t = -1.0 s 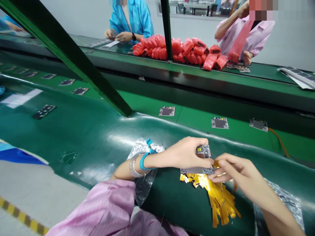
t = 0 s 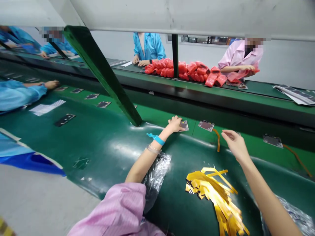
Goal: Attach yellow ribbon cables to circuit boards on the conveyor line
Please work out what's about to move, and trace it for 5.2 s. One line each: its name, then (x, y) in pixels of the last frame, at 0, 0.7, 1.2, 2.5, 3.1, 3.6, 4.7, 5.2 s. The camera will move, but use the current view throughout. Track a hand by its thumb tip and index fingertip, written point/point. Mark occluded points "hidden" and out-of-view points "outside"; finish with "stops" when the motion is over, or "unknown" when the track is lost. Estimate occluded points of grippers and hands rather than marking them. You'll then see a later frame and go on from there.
circuit board: (183, 125) (221, 155) (209, 150) (207, 163) (207, 168) (206, 165) (205, 125) (205, 125)
circuit board: hidden (149, 112) (149, 112) (149, 112) (149, 112) (149, 112) hidden (173, 116)
yellow ribbon cable: hidden hidden hidden (250, 178) (241, 179) (239, 177) (219, 135) (219, 135)
left hand: (185, 125)/(183, 121) (223, 160)/(205, 159) (212, 135)/(207, 139) (218, 170)/(213, 162) (218, 176)/(214, 167) (220, 171)/(208, 164) (174, 115)/(174, 110) (174, 118)/(171, 117)
right hand: (222, 131)/(222, 130) (229, 156)/(229, 159) (223, 160)/(223, 160) (233, 173)/(234, 180) (226, 174)/(227, 182) (225, 172)/(223, 177) (221, 124)/(222, 124) (204, 175)/(204, 178)

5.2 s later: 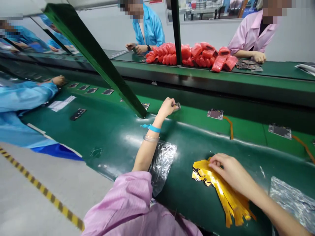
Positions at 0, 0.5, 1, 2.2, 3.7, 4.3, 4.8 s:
circuit board: (177, 106) (198, 117) (225, 155) (220, 155) (215, 149) (221, 115) (221, 115)
circuit board: hidden hidden hidden (152, 104) (152, 104) (152, 104) (163, 107)
yellow ribbon cable: hidden hidden (256, 164) (254, 162) (240, 154) (238, 126) (238, 126)
left hand: (178, 107)/(176, 106) (203, 115)/(198, 114) (235, 157)/(218, 153) (236, 158)/(226, 155) (229, 139)/(222, 146) (167, 101)/(165, 97) (167, 108)/(161, 103)
right hand: (211, 163)/(211, 167) (207, 167)/(209, 175) (238, 156)/(239, 157) (244, 160)/(250, 173) (224, 155)/(224, 156) (238, 122)/(239, 123) (202, 171)/(205, 170)

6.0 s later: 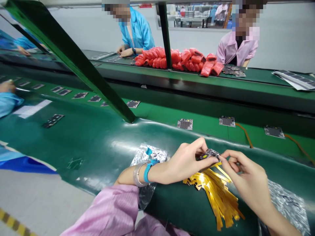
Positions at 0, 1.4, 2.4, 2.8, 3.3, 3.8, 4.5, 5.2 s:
circuit board: (209, 157) (202, 165) (202, 162) (195, 141) (194, 113) stops
circuit board: (133, 104) (133, 104) (133, 104) (133, 104) (160, 111) (171, 108) (204, 147) (212, 157)
yellow ribbon cable: (236, 167) (234, 172) (232, 169) (214, 140) (201, 127) stops
yellow ribbon cable: hidden hidden hidden hidden hidden hidden (244, 147) (241, 172)
left hand: (219, 160)/(202, 156) (219, 171)/(213, 164) (217, 166)/(208, 160) (198, 123)/(193, 117) (163, 113)/(161, 109) (175, 111)/(172, 106) (213, 148)/(204, 143) (221, 162)/(212, 158)
right hand: (222, 160)/(221, 160) (223, 168)/(227, 181) (224, 161)/(216, 164) (204, 140)/(205, 141) (207, 127)/(206, 124) (194, 167)/(194, 168) (233, 151)/(230, 149) (225, 168)/(223, 167)

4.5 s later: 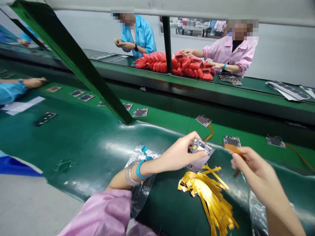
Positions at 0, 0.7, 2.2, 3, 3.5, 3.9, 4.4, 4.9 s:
circuit board: (200, 154) (207, 165) (200, 170) (200, 169) (197, 165) (207, 123) stops
circuit board: (127, 106) (127, 106) (127, 106) (127, 106) (127, 106) (154, 109) (165, 110) (194, 143)
yellow ribbon cable: (239, 154) (236, 177) (228, 171) (226, 170) (218, 164) (220, 136) stops
left hand: (209, 154)/(200, 149) (216, 169)/(208, 164) (216, 176)/(210, 169) (216, 177)/(204, 172) (210, 150)/(200, 159) (169, 116)/(169, 110) (167, 114)/(165, 112) (203, 139)/(194, 139)
right hand: (228, 157)/(225, 155) (220, 175)/(218, 174) (223, 177)/(220, 181) (216, 175)/(215, 184) (208, 166)/(205, 164) (218, 123)/(217, 123) (191, 178)/(191, 178) (208, 161)/(205, 164)

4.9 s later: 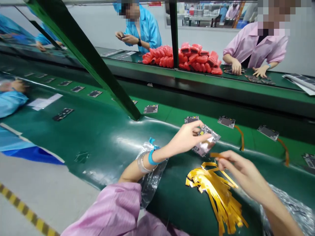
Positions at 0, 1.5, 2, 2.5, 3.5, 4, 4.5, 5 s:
circuit board: (205, 140) (214, 164) (213, 163) (213, 162) (207, 120) stops
circuit board: (151, 109) (151, 109) (151, 109) (151, 109) (182, 118) (216, 148) (214, 149) (206, 145)
yellow ribbon cable: (226, 159) (247, 172) (247, 174) (243, 172) (222, 130) stops
left hand: (213, 136)/(203, 135) (226, 169)/(217, 162) (226, 171)/(217, 163) (225, 170)/(212, 164) (185, 122)/(183, 113) (221, 151)/(208, 148) (218, 144)/(206, 141) (216, 137)/(208, 139)
right hand: (218, 159)/(214, 161) (235, 170)/(237, 176) (233, 171)/(234, 176) (229, 171)/(228, 175) (218, 120)/(221, 117) (226, 144)/(227, 146) (236, 151)/(237, 151) (200, 172)/(201, 175)

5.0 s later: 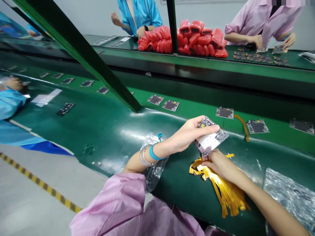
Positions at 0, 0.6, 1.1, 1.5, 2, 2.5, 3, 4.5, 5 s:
circuit board: (210, 136) (212, 143) (214, 151) (213, 150) (215, 149) (214, 150) (229, 110) (256, 116) (256, 116)
circuit board: (156, 100) (156, 100) (156, 100) (156, 100) (156, 100) (156, 100) (185, 107) (226, 156) (216, 153)
yellow ribbon cable: hidden (253, 148) (252, 159) (250, 161) (250, 161) (247, 157) (252, 122) (279, 132) (279, 132)
yellow ribbon cable: hidden hidden hidden hidden hidden hidden hidden (261, 165) (255, 161)
left hand: (221, 127)/(212, 129) (226, 143)/(220, 137) (229, 156)/(223, 150) (229, 156)/(222, 151) (230, 157)/(216, 154) (227, 148)/(212, 153) (190, 108)/(191, 101) (231, 160)/(215, 158) (233, 151)/(218, 147)
right hand: (203, 161)/(204, 165) (243, 147)/(241, 148) (252, 161)/(252, 167) (250, 164)/(250, 170) (246, 165)/(247, 168) (243, 156)/(234, 148) (241, 110)/(242, 111) (241, 158)/(238, 157) (245, 162)/(244, 160)

